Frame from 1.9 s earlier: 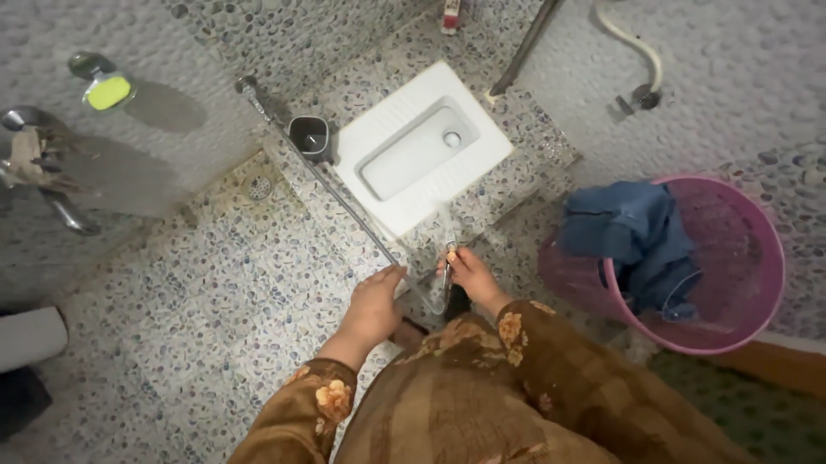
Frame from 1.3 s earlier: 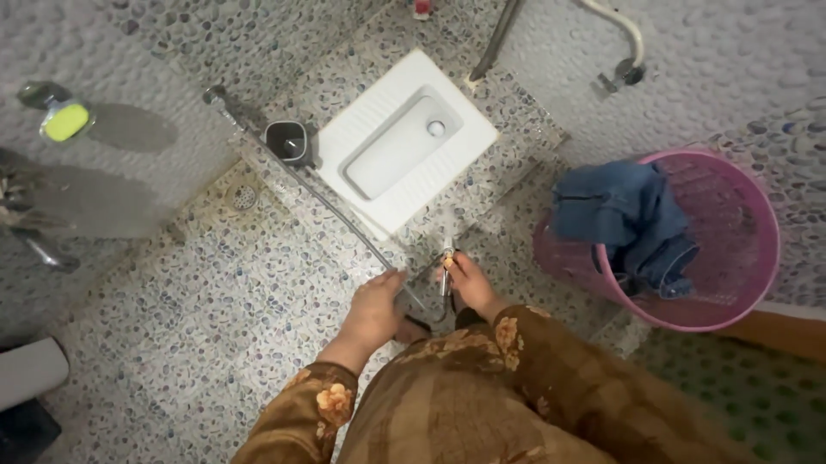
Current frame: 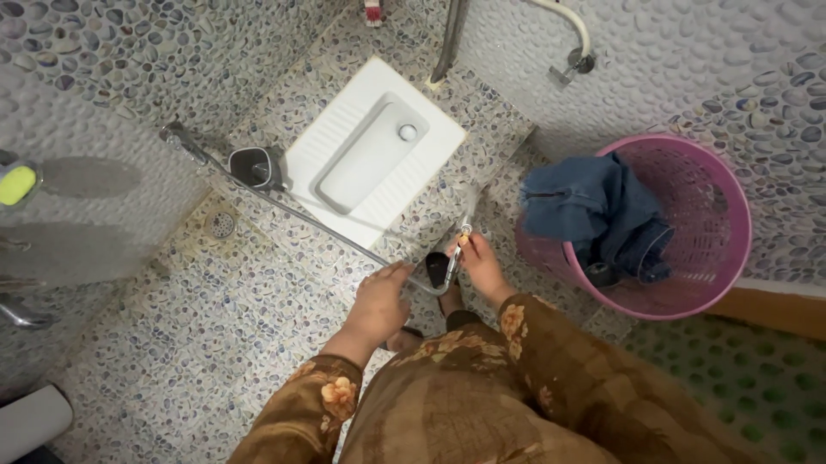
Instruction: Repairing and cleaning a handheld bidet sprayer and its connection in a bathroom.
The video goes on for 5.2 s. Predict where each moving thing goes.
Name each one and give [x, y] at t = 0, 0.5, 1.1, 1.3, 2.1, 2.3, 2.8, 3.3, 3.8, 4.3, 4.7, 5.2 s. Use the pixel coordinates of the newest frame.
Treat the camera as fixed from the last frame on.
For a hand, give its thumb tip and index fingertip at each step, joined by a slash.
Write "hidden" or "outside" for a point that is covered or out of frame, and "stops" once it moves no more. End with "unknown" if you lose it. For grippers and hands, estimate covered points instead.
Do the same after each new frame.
chrome bidet sprayer with hose: [458, 250] [465, 230] [471, 209] [475, 202] [484, 171] [486, 163] [483, 146] [474, 132] [453, 124] [447, 164] [436, 193] [415, 213]
left hand: [401, 305]/[410, 264] [411, 281]/[420, 244] [419, 263]/[427, 224] [422, 254]/[431, 217] [427, 229]/[434, 191] [425, 222]/[432, 186] [421, 215]/[426, 179] [414, 214]/[413, 176] [404, 218]/[401, 181] [393, 229]/[390, 194] [388, 244]/[385, 207] [378, 260]/[374, 223]
right hand: [463, 239]/[456, 241] [470, 221]/[462, 221] [474, 201]/[469, 202] [478, 195]/[471, 196] [487, 164]/[481, 164] [489, 156]/[482, 156] [485, 139]/[478, 142] [474, 124]/[469, 129] [451, 123]/[446, 126] [444, 154]/[442, 158] [433, 183]/[430, 189] [411, 204]/[410, 210]

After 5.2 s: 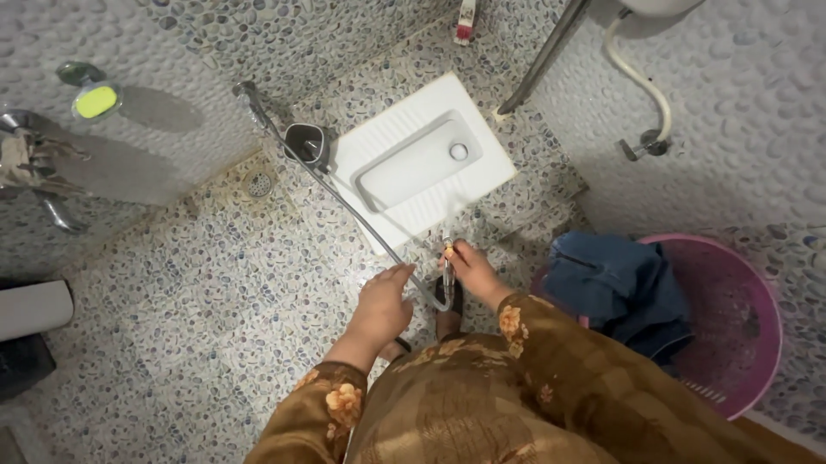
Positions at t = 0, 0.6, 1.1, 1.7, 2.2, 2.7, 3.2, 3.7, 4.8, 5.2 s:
chrome bidet sprayer with hose: [448, 260] [428, 269] [394, 228] [425, 245] [403, 229] [448, 249] [465, 232] [460, 226] [437, 198] [424, 197]
left hand: [405, 303]/[411, 265] [390, 307]/[398, 269] [395, 254]/[391, 243] [412, 264]/[408, 277] [393, 245]/[397, 261] [407, 286]/[388, 257] [407, 305]/[393, 275] [404, 303]/[389, 273] [387, 290]/[371, 261] [384, 291]/[366, 263]
right hand: [446, 251]/[443, 255] [426, 263]/[423, 267] [400, 240]/[386, 237] [424, 157]/[426, 182] [404, 244]/[390, 237] [450, 243]/[443, 243] [463, 233]/[456, 232] [457, 227]/[452, 226] [436, 200]/[431, 194] [422, 198]/[417, 195]

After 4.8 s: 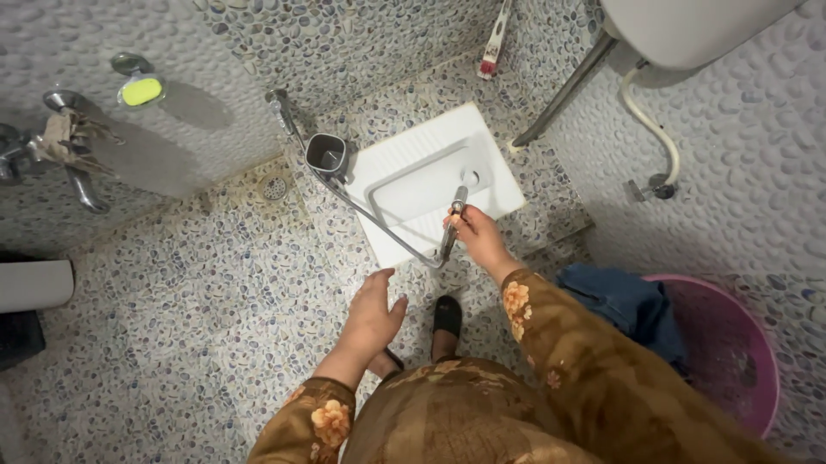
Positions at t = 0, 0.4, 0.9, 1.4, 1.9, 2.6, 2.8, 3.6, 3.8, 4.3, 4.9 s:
chrome bidet sprayer with hose: [456, 217] [443, 214] [439, 221] [419, 231] [398, 240] [388, 265] [395, 268] [399, 266] [398, 257] [419, 244] [443, 233]
left hand: [403, 298]/[389, 269] [399, 299]/[384, 270] [395, 302]/[381, 271] [383, 306]/[369, 276] [371, 310]/[355, 280] [361, 321]/[346, 292] [362, 321]/[348, 291] [371, 317]/[357, 286] stops
right hand: [454, 218]/[449, 213] [442, 215]/[436, 211] [439, 223]/[433, 220] [418, 234]/[412, 230] [397, 244]/[392, 241] [387, 268]/[380, 268] [394, 271]/[387, 271] [398, 269]/[391, 268] [398, 261]/[390, 258] [417, 246]/[410, 243] [442, 233]/[437, 230]

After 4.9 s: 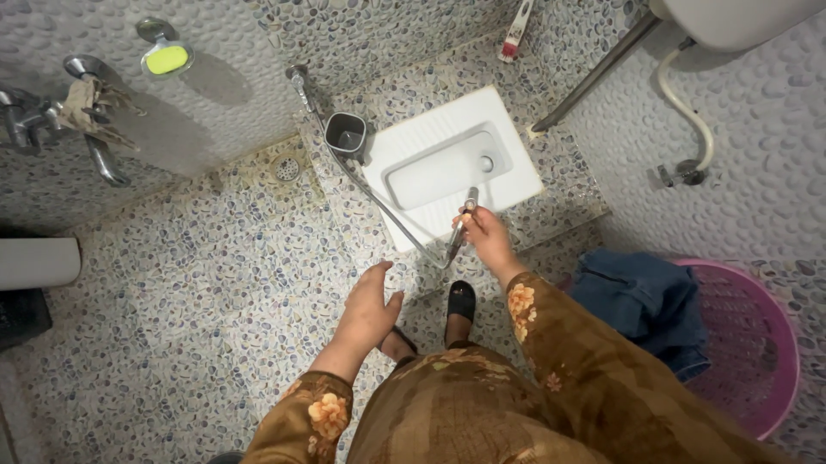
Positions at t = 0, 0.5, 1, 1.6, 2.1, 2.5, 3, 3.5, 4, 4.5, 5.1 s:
chrome bidet sprayer with hose: [466, 217] [472, 226] [450, 237] [444, 229] [443, 234] [433, 240] [415, 223] [420, 244] [425, 258] [414, 271] [414, 232]
left hand: [399, 294]/[387, 262] [400, 295]/[388, 262] [399, 296]/[387, 265] [395, 295]/[383, 264] [396, 296]/[383, 263] [394, 297]/[383, 265] [389, 298]/[375, 269] [373, 317]/[357, 289] stops
right hand: [465, 217]/[460, 213] [474, 220]/[466, 220] [452, 230]/[444, 233] [449, 225]/[437, 222] [448, 230]/[435, 231] [440, 237]/[426, 236] [421, 221]/[406, 218] [421, 239]/[410, 240] [421, 250]/[416, 258] [417, 275]/[410, 270] [405, 252]/[401, 239]

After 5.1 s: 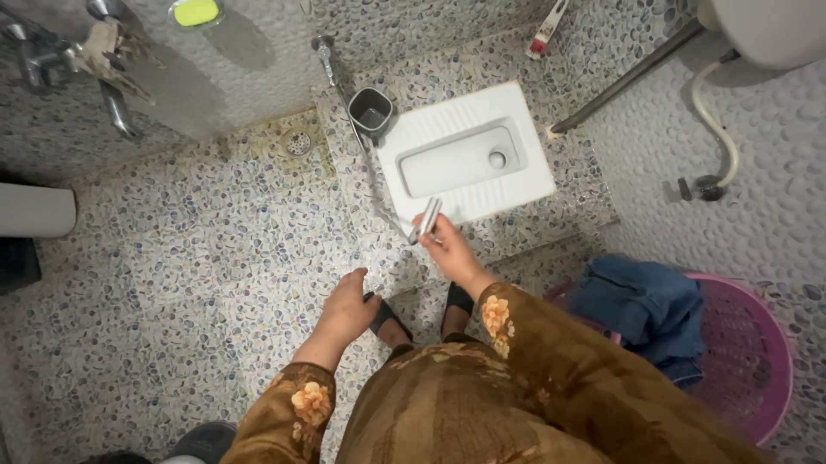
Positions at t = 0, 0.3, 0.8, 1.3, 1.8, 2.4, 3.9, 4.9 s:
chrome bidet sprayer with hose: [429, 219] [416, 215] [357, 182] [368, 178] [382, 154] [387, 154] [425, 122] [509, 16]
dark grey plastic mug: [370, 111] [370, 111] [370, 111] [370, 111] [403, 43] [359, 55] stops
left hand: [377, 297]/[362, 269] [388, 269]/[374, 230] [370, 199]/[366, 181] [385, 190]/[368, 174] [386, 157]/[386, 162] [382, 159]/[387, 160] [421, 128]/[424, 138] [512, 46]/[507, 35]
right hand: [418, 238]/[415, 225] [408, 237]/[405, 218] [372, 195]/[365, 177] [411, 143]/[416, 121] [407, 73]/[411, 68] [396, 136]/[391, 137] [485, 222]/[475, 220] outside

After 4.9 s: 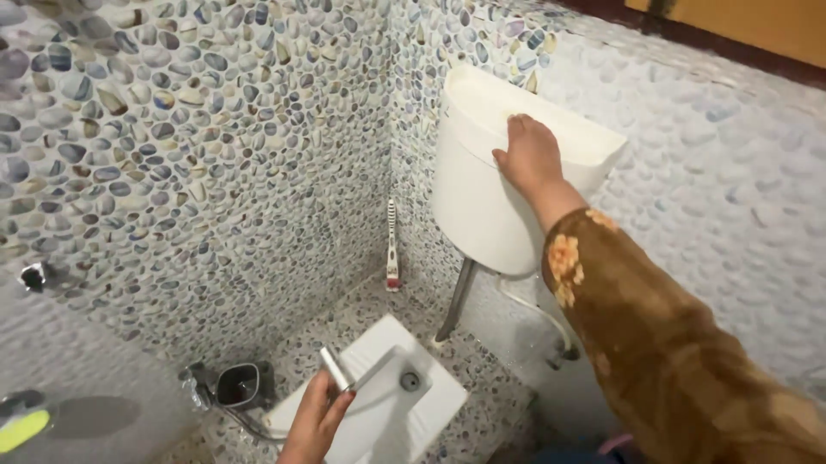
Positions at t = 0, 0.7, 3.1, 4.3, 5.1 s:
chrome bidet sprayer with hose: [337, 370] [354, 356] [315, 437] [323, 440] [293, 449]
left hand: [350, 394]/[342, 384] [370, 378]/[360, 378] [333, 462]/[324, 460] [343, 462]/[335, 459] outside

